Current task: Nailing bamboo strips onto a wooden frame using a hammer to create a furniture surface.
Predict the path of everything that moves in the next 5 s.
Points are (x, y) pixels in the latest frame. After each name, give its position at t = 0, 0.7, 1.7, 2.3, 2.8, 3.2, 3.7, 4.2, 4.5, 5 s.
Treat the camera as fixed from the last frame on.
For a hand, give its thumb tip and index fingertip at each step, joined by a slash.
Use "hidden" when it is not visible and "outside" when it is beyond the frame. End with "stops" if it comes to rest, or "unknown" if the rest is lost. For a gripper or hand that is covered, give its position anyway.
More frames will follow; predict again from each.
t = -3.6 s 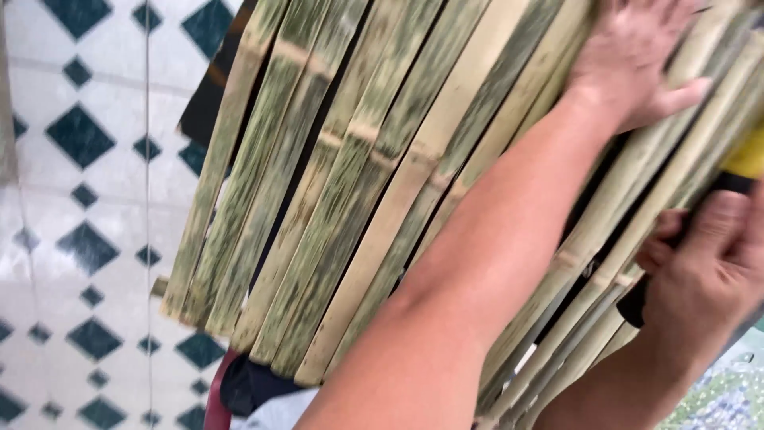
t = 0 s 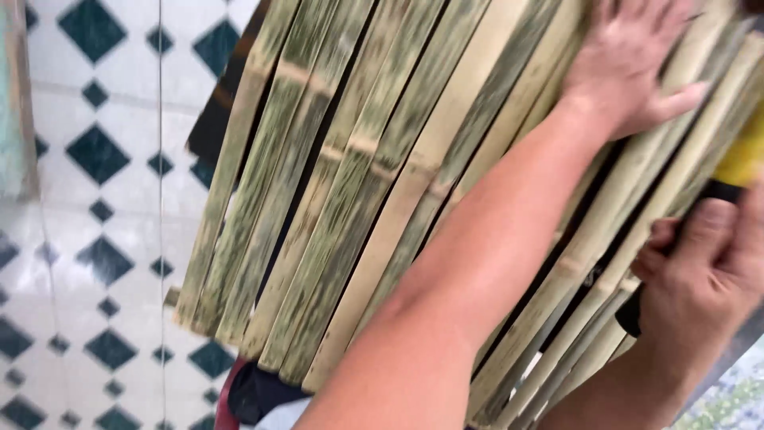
claw hammer with yellow and black handle: (728, 179) (726, 177) (706, 168) (719, 157) outside outside outside (758, 156) (750, 165) (760, 175)
left hand: (698, 96)/outside (701, 89)/outside (698, 95)/outside (712, 87)/outside (729, 92)/outside (727, 89)/outside (739, 87)/outside (727, 90)/outside stops
right hand: (710, 206)/(727, 179) (714, 207)/(726, 175) (698, 193)/(731, 155) (705, 193)/(746, 155) (758, 214)/outside (746, 216)/outside (740, 213)/outside (735, 199)/outside (730, 207)/outside (737, 210)/outside

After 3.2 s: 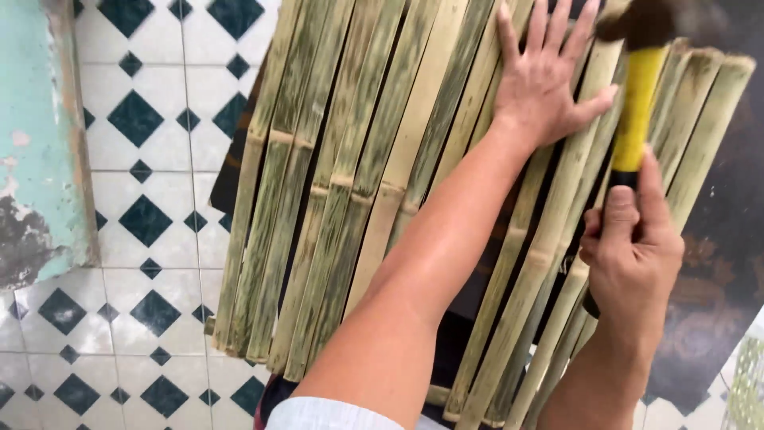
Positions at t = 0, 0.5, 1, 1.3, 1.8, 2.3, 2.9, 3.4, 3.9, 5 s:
claw hammer with yellow and black handle: (627, 161) (629, 165) (614, 150) (612, 158) (614, 164) (616, 174) (620, 157) (638, 166) (617, 162) (629, 163)
right hand: (611, 197)/(636, 153) (609, 195)/(640, 156) (604, 185)/(628, 142) (603, 191)/(632, 153) (602, 193)/(630, 151) (604, 199)/(623, 153) (609, 187)/(639, 145) (620, 204)/(654, 162) (601, 190)/(626, 151) (618, 185)/(644, 145)

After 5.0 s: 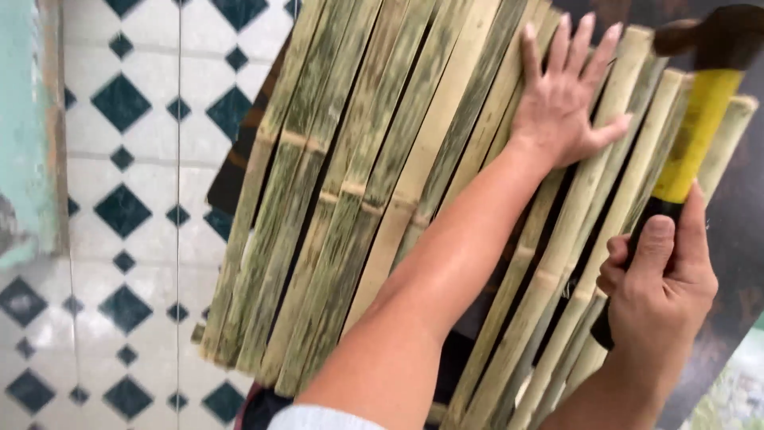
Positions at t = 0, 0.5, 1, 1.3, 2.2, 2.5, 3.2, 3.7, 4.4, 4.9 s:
claw hammer with yellow and black handle: (672, 185) (652, 168) (670, 176) (659, 167) (639, 248) (614, 367) outside outside (567, 428) (563, 407)
left hand: (640, 112)/(623, 18) (637, 116)/(623, 26) (635, 110)/(620, 22) (634, 111)/(619, 23) (641, 121)/(616, 27) (595, 151)/(608, 77) (410, 333)/(402, 292) (377, 367)/(365, 330) (373, 368)/(364, 335) (372, 360)/(361, 331)
right hand: (661, 206)/(688, 168) (646, 202)/(672, 161) (659, 206)/(686, 168) (653, 198)/(679, 161) (635, 278)/(652, 238) (607, 406)/(623, 362) outside outside (534, 428)/outside (527, 412)/outside

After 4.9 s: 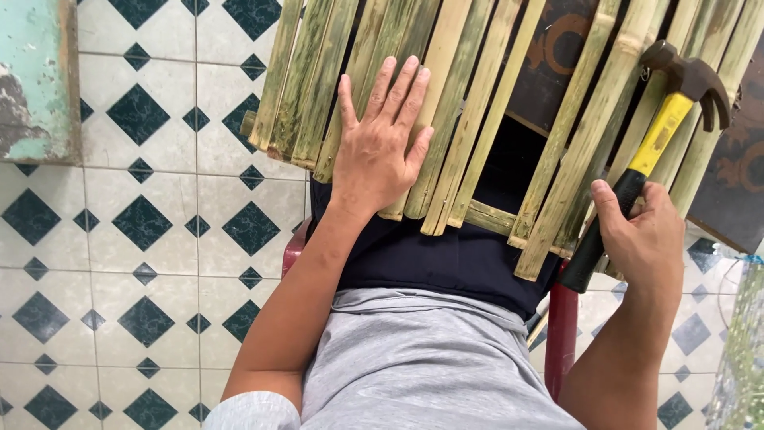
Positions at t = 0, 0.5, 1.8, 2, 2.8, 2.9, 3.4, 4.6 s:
claw hammer with yellow and black handle: (641, 165) (654, 163) (653, 168) (696, 126) outside outside outside outside
left hand: (432, 127)/(426, 70) (468, 100)/(446, 32) outside outside outside outside outside outside
right hand: (599, 185)/(626, 214) (624, 183)/(633, 184) (630, 180)/(625, 178) (664, 141)/(672, 129) outside outside outside outside

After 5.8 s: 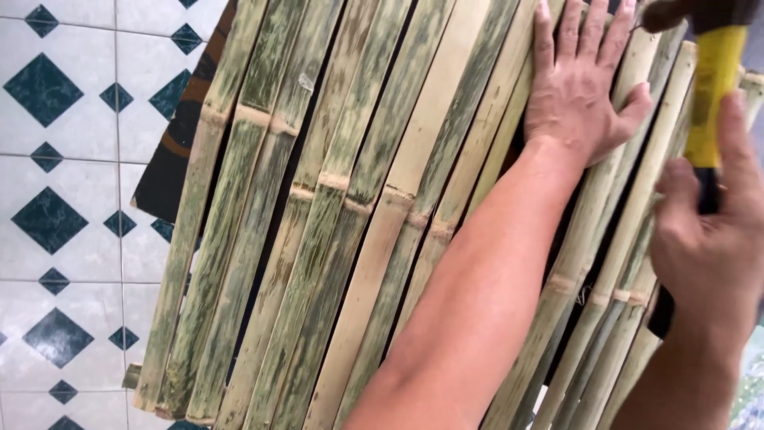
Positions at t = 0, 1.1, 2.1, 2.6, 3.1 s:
claw hammer with yellow and black handle: (704, 155) (706, 151) (724, 164) (721, 164) (690, 152)
right hand: (680, 164)/(744, 92) (682, 161)/(738, 97) (705, 166)/(679, 191) (695, 168)/(700, 160) (672, 162)/(730, 105)

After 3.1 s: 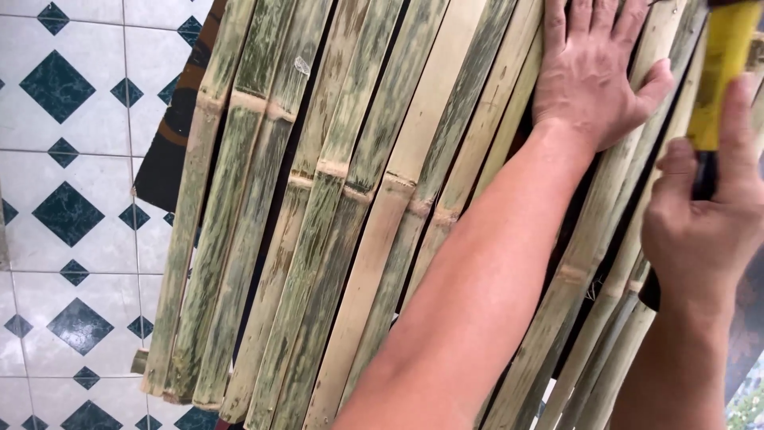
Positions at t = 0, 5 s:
claw hammer with yellow and black handle: (707, 134) (687, 142)
left hand: (667, 61)/outside (661, 54)/(619, 34)
right hand: (687, 145)/(750, 81) (718, 140)/(665, 131)

